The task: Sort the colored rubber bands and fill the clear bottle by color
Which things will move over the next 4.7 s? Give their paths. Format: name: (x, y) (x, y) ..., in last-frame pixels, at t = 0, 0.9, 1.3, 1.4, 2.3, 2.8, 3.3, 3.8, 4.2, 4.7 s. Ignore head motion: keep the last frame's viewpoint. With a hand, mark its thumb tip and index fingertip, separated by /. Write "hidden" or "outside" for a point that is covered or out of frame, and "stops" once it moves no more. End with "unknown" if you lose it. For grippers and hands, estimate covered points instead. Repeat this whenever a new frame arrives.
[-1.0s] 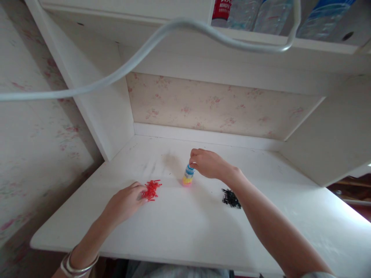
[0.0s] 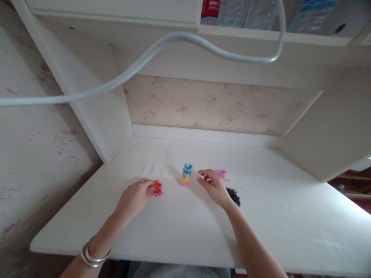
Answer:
small pinch of red rubber bands: hidden hidden hidden hidden hidden (164, 190) (180, 188) (189, 162) (186, 164) (188, 165)
pile of red rubber bands: (156, 188) (169, 182) (166, 184) (166, 185) (160, 189) (156, 189) stops
left hand: (152, 186)/(156, 186) (167, 182)/(168, 184) (163, 185)/(165, 187) (162, 185)/(164, 188) (156, 188)/(161, 186) (149, 194)/(153, 192) (148, 191)/(149, 194) (149, 192)/(152, 188) (149, 192)/(151, 189) (148, 191)/(150, 191)
right hand: (199, 178)/(198, 174) (185, 185)/(189, 168) (185, 185)/(188, 170) (185, 185)/(189, 170) (171, 196)/(170, 188) (169, 191)/(170, 195) (185, 189)/(184, 195) (191, 162)/(191, 168) (190, 165)/(188, 167) (191, 166)/(189, 161)

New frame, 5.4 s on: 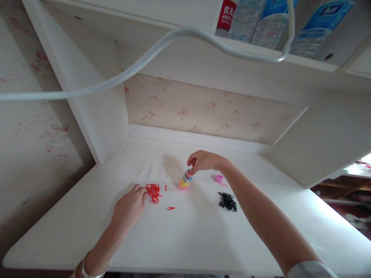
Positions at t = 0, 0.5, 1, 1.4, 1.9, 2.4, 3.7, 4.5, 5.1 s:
bunch of red rubber bands: hidden (148, 188) (160, 185) (182, 166) (188, 169) (186, 171) (187, 169) hidden hidden
a few red rubber bands: (170, 208) (170, 208) (170, 208) (170, 208) (170, 208) (170, 208) hidden (187, 167) (187, 171)
left hand: (146, 193)/(146, 194) (144, 190)/(145, 192) (159, 183)/(159, 187) (184, 166)/(183, 169) (190, 170)/(188, 173) (190, 170)/(190, 170) (155, 183)/(155, 183) (152, 201)/(155, 198) (148, 196)/(153, 196)
right hand: (192, 174)/(189, 167) (190, 165)/(188, 167) (202, 167)/(198, 169) (202, 178)/(199, 177) (198, 185)/(195, 179) (196, 188)/(193, 183) (168, 191)/(168, 194) (189, 170)/(186, 173) (187, 171)/(186, 165)

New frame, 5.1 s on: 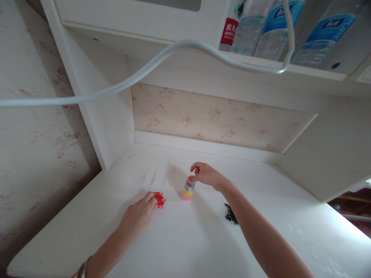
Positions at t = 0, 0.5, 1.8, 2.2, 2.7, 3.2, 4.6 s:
clump of red rubber bands: (157, 198) (160, 198) (199, 179) (199, 179) (194, 179) (193, 180) (192, 180)
left hand: (151, 205)/(156, 206) (157, 197)/(159, 201) (193, 179)/(192, 179) (196, 180)/(194, 178) (193, 172)/(198, 175) (194, 176)/(197, 179) (151, 195)/(152, 200)
right hand: (191, 181)/(190, 174) (192, 181)/(187, 175) (205, 193)/(203, 194) (205, 194)/(204, 194) (205, 194)/(203, 194) (205, 195)/(203, 196) (166, 195)/(165, 201)

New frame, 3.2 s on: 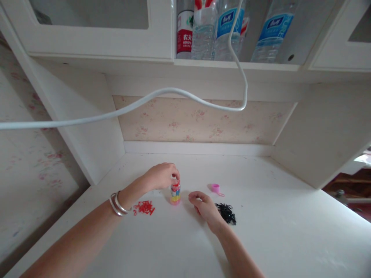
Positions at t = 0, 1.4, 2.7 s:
left hand: (175, 179)/(179, 182) (137, 204)/(139, 209) (148, 219)/(152, 213)
right hand: (190, 197)/(190, 198) (152, 202)/(152, 208) (160, 198)/(157, 202)

